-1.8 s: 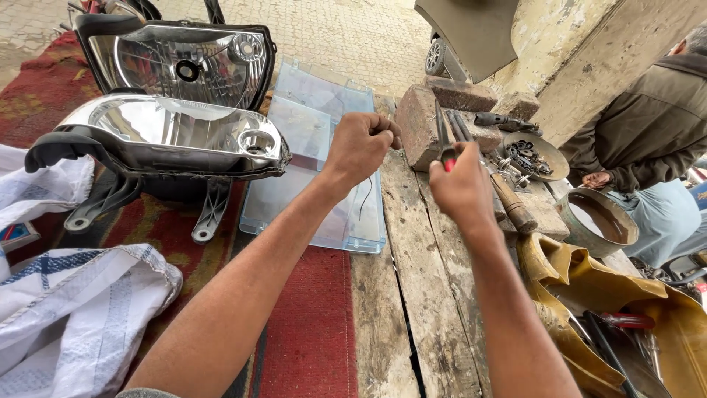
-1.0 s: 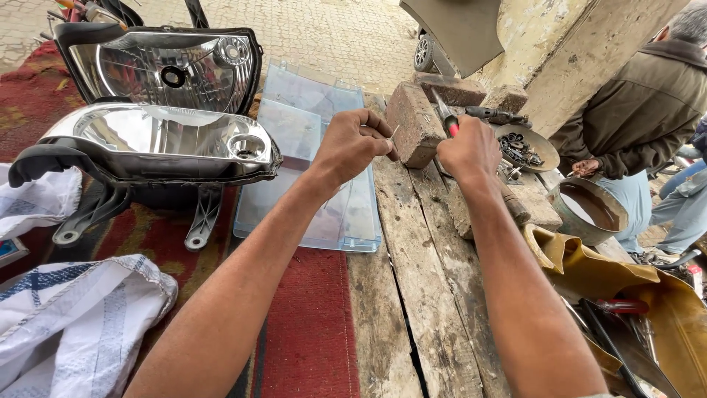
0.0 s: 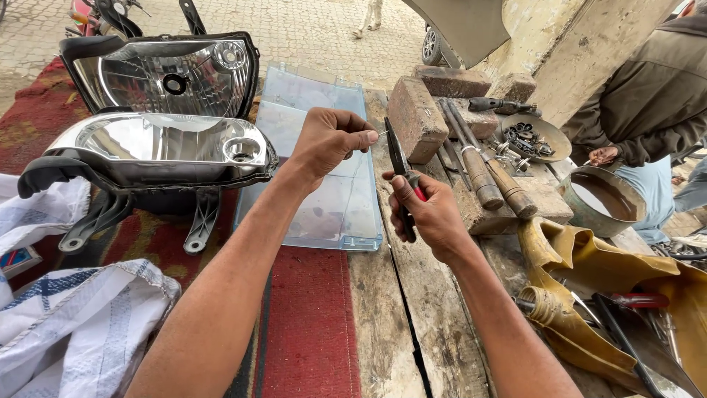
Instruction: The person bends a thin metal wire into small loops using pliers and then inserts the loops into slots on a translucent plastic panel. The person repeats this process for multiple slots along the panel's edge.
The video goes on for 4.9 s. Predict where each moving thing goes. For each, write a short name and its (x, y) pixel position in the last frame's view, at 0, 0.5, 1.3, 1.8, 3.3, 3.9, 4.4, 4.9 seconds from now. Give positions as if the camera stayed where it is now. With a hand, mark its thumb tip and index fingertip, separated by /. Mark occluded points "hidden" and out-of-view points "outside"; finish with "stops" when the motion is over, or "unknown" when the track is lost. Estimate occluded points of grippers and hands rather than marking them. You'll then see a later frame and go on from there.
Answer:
long thin metal wire: (359, 155) (363, 147) (369, 152) (375, 153) (382, 167) (385, 169) stops
left hand: (372, 137)/(376, 132) (381, 132)/(380, 134) (388, 139)/(387, 141) (385, 149)/(388, 148) (397, 159)/(399, 157) (398, 161)/(399, 157) (401, 163)/(400, 157) (404, 161)/(403, 156)
right hand: (394, 174)/(383, 178) (400, 186)/(372, 187) (377, 187)/(389, 170) (390, 181)/(394, 172) (392, 179)/(389, 189) (390, 182)/(391, 186) (391, 182)/(392, 178) (388, 182)/(397, 187)

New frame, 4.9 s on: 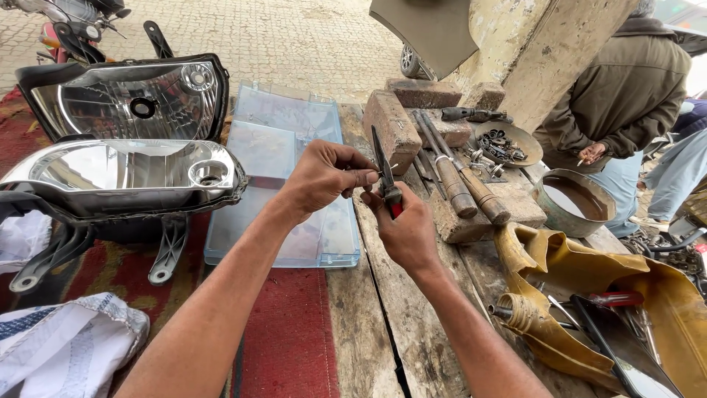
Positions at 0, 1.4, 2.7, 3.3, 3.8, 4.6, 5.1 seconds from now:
red-handled needle-nose pliers: (389, 188) (394, 185) (383, 190) (373, 193) (366, 194) (378, 190) (377, 193)
long thin metal wire: (363, 182) (343, 159) (348, 161) (345, 160) (345, 154) (352, 151) (352, 159)
small bent wire loop: hidden (390, 122) (361, 132) (357, 132) (356, 139) (357, 135) (359, 154)
left hand: (379, 175)/(378, 170) (346, 150)/(360, 149) (352, 150)/(351, 157) (335, 151)/(342, 161) (348, 141)/(342, 156) (347, 163)/(352, 168) (346, 158)/(350, 164)
right hand: (365, 196)/(374, 200) (396, 174)/(361, 184) (367, 199)/(374, 181) (356, 200)/(357, 199) (359, 198)/(344, 215) (360, 201)/(377, 188) (359, 200)/(373, 186)

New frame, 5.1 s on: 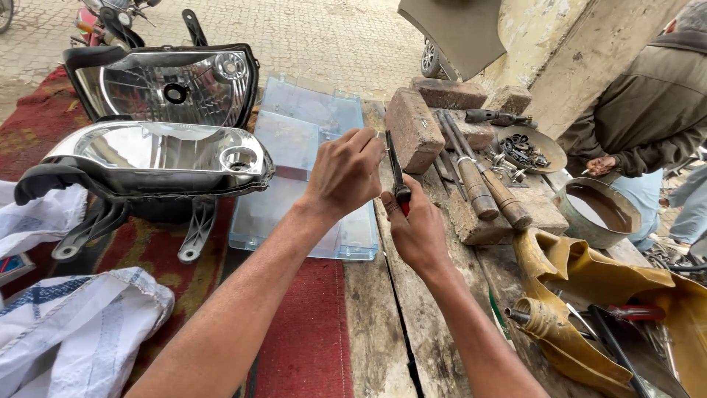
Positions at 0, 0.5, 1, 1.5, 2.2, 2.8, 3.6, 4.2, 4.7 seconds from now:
red-handled needle-nose pliers: (400, 189) (401, 188) (404, 189) (445, 128) (440, 132) (450, 150) (435, 167) stops
long thin metal wire: (379, 154) (381, 143) (381, 143) (369, 140) (357, 175) (417, 209) (395, 253) hidden hidden
small bent wire loop: (386, 149) (385, 132) (384, 136) hidden hidden hidden hidden hidden hidden
left hand: (372, 152)/(376, 159) (376, 155)/(379, 161) (380, 156)/(381, 162) (366, 148)/(375, 146) (375, 153)/(384, 140) (422, 209)/(416, 199) (414, 124)/(417, 131) (423, 125)/(418, 126) (420, 118)/(424, 124)
right hand: (382, 195)/(396, 182) (386, 195)/(397, 178) (385, 197)/(389, 197) (444, 148)/(449, 149) (437, 156)/(433, 155) (438, 163)/(439, 159) (425, 172)/(436, 164) stops

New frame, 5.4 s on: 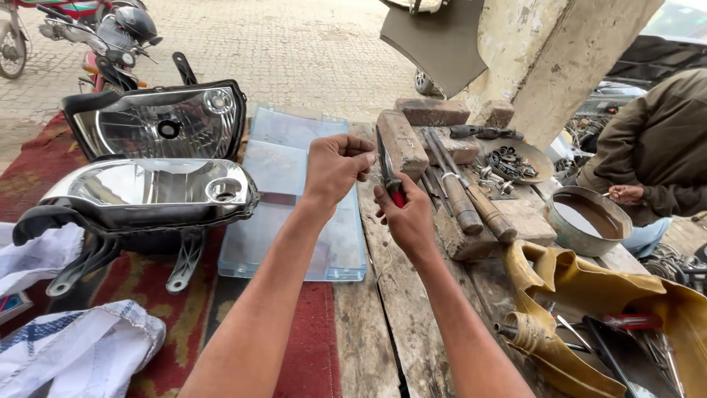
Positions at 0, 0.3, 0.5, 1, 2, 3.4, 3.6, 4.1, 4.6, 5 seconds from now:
red-handled needle-nose pliers: (391, 184) (383, 191) (386, 192) (386, 191) (388, 187) (378, 194) (379, 193) (380, 196) (368, 202) (392, 177)
translucent blue plastic panel: (294, 193) (294, 193) (294, 193) (294, 193) (294, 193) (294, 193) (294, 193) (294, 193) (303, 194) (314, 189)
small bent wire loop: (373, 154) (363, 150) (365, 150) (366, 158) (358, 144) (354, 145) (357, 147) (363, 150) (351, 164) (386, 121)
left hand: (371, 157)/(372, 149) (360, 157)/(363, 146) (364, 156)/(363, 147) (365, 160)/(367, 160) (353, 150)/(357, 145) (352, 151)/(353, 148) (352, 152)/(356, 148) (345, 159)/(351, 156) (324, 138)/(332, 134) (320, 136)/(328, 133)
right hand: (377, 187)/(380, 175) (369, 198)/(379, 179) (370, 197)/(378, 174) (374, 195)/(380, 172) (379, 200)/(385, 177) (363, 201)/(365, 198) (362, 201)/(368, 198) (367, 207)/(370, 208) (354, 226)/(366, 223) (375, 201)/(382, 184)

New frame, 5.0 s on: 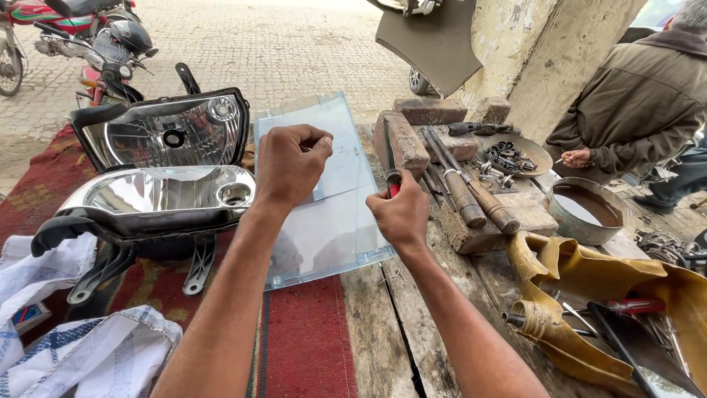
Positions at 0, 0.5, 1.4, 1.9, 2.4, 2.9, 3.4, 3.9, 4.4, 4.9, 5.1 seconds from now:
red-handled needle-nose pliers: (393, 176) (460, 144) (497, 153) (494, 155) (468, 160) (445, 176) (432, 184) (431, 185) (425, 176) (362, 216) (363, 220)
translucent blue plastic panel: (318, 190) (359, 111) (402, 87) (396, 100) (368, 114) (336, 132) (347, 148) (342, 141) stops
small bent wire loop: (386, 121) (480, 70) (548, 85) (534, 87) (511, 92) (468, 109) (449, 119) (447, 123) (416, 100) (297, 202) (306, 225)
left hand: (323, 138)/(330, 135) (318, 142)/(302, 122) (344, 211)/(335, 162) (350, 217)/(351, 202) (325, 219)/(325, 221) (315, 230)/(304, 231) (307, 233)/(297, 227) (309, 241)/(297, 232) stops
right hand: (378, 199)/(384, 182) (430, 155)/(449, 133) (473, 150)/(495, 133) (476, 145)/(497, 130) (444, 153)/(462, 141) (421, 171)/(441, 157) (413, 182)/(428, 170) (408, 184)/(425, 171) (413, 186)/(418, 165) (383, 236)/(381, 223) (387, 228)/(382, 221)

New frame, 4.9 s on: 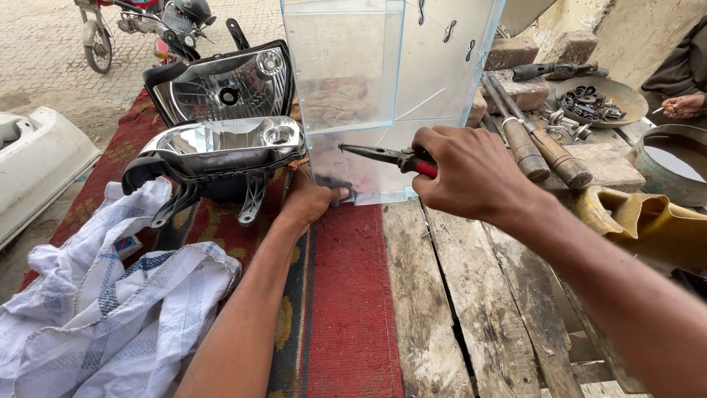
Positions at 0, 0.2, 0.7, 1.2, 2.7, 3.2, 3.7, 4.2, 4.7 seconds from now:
red-handled needle-nose pliers: (405, 161) (407, 167) (399, 186) (417, 198) (567, 89) (540, 150) (524, 196) (525, 173) (540, 112)
translucent blue plastic panel: (384, 86) (383, 88) (375, 91) (379, 96) (376, 67) (379, 96) (383, 93) (388, 79) (372, 78)
small bent wire loop: (339, 147) (348, 172) (353, 194) (367, 194) hidden hidden hidden hidden hidden
left hand: (355, 192)/(345, 183) (355, 193)/(344, 187) (356, 198)/(342, 187) (359, 197)/(343, 183) (356, 194)/(332, 171) (354, 195)/(349, 189) (352, 195)/(347, 188) (351, 194)/(349, 188) (354, 197)/(359, 183)
right hand: (427, 182)/(425, 169) (432, 175)/(427, 169) (424, 181)/(425, 178) (409, 211)/(429, 217) (580, 100)/(573, 94) (576, 151)/(562, 162) (563, 190)/(563, 203) (551, 180)/(537, 189) (545, 140)/(560, 148)

